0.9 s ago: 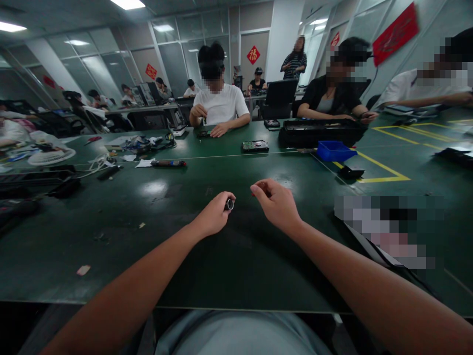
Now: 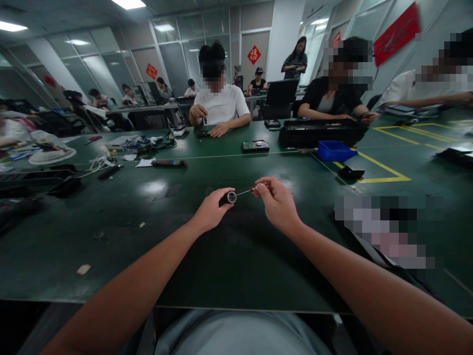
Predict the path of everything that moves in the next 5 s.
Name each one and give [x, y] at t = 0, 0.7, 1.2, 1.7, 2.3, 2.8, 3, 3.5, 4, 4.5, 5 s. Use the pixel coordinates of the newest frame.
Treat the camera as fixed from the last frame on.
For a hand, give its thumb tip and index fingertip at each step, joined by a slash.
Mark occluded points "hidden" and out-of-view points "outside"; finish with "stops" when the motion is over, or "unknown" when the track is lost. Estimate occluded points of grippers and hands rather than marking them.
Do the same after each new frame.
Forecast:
black flashlight body: [227, 198] [227, 200] [227, 200] [227, 199] [229, 200] [230, 202] [230, 203] [229, 204] [227, 199] [221, 195] [234, 207]
left hand: [232, 204]/[235, 190] [232, 205]/[236, 192] [232, 206]/[237, 193] [232, 206]/[237, 192] [233, 205]/[238, 193] [233, 207]/[240, 194] [233, 207]/[240, 196] [232, 208]/[240, 196] [231, 204]/[235, 193] [231, 195]/[229, 189] [242, 212]/[239, 206]
right hand: [258, 184]/[255, 185] [251, 192]/[253, 194] [255, 189]/[249, 190] [256, 186]/[254, 186] [266, 176]/[262, 183] [257, 186]/[254, 189] stops

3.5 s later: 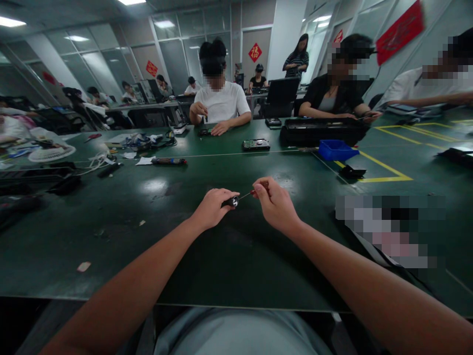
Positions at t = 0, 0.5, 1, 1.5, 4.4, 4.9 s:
black flashlight body: [229, 202] [227, 198] [222, 193] [235, 206] hidden hidden
left hand: [233, 207]/[241, 195] [231, 203]/[236, 191] [231, 193]/[229, 188] [242, 210]/[240, 204] unknown

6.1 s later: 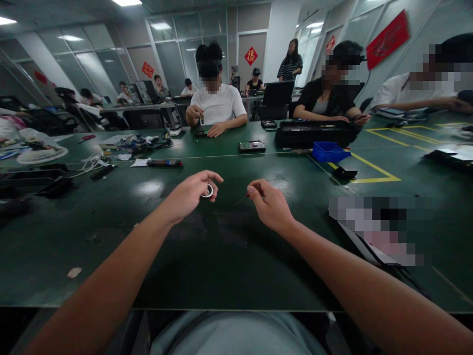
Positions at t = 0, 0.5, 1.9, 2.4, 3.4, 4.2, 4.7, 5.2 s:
black flashlight body: [207, 190] [227, 207] [224, 200] stops
left hand: [210, 191]/[222, 183] [228, 215]/[236, 198] [230, 206]/[233, 193] stops
right hand: [249, 188]/[248, 191] [247, 191]/[245, 192] [246, 190]/[260, 203] [243, 197]/[248, 197] [248, 192]/[243, 187] [258, 178]/[255, 184] [255, 183]/[252, 186] [251, 185]/[250, 189]

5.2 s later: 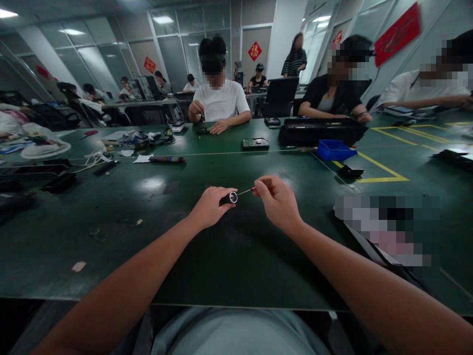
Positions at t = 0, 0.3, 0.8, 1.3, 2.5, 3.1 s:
black flashlight body: [228, 198] [229, 199] [227, 198] [229, 197] [220, 185] [224, 195]
left hand: [234, 205]/[237, 191] [233, 206]/[238, 192] [233, 204]/[237, 190] [232, 202]/[239, 189] [227, 190]/[226, 179] [230, 196]/[232, 191]
right hand: [256, 182]/[255, 186] [251, 188]/[251, 192] [257, 184]/[251, 180] [265, 174]/[259, 180] [260, 180]/[258, 186] [259, 181]/[256, 186]

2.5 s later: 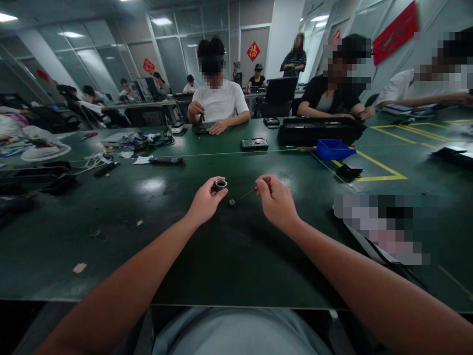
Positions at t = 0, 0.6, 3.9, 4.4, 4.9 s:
black flashlight body: [219, 185] [223, 195] hidden hidden hidden
black flashlight body: hidden hidden hidden [176, 183] [225, 200]
left hand: [227, 190]/[225, 179] [229, 197]/[232, 191] unknown

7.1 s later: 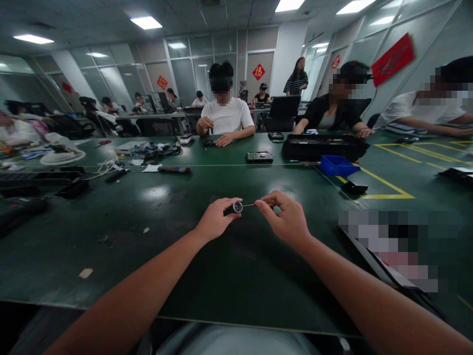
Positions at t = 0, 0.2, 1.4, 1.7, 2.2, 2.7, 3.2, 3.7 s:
black flashlight body: [233, 208] [233, 209] [234, 209] [235, 210] [235, 211] [233, 210] [227, 200] [237, 211]
left hand: [240, 215]/[243, 200] [240, 215]/[243, 200] [238, 213]/[246, 201] [239, 215]/[245, 201] [238, 216]/[246, 204] [237, 215]/[242, 204] [235, 202]/[234, 193] [240, 215]/[243, 208]
right hand: [258, 202]/[262, 206] [260, 202]/[257, 202] [272, 190]/[267, 197] [272, 191]/[267, 195] [266, 195]/[262, 198] stops

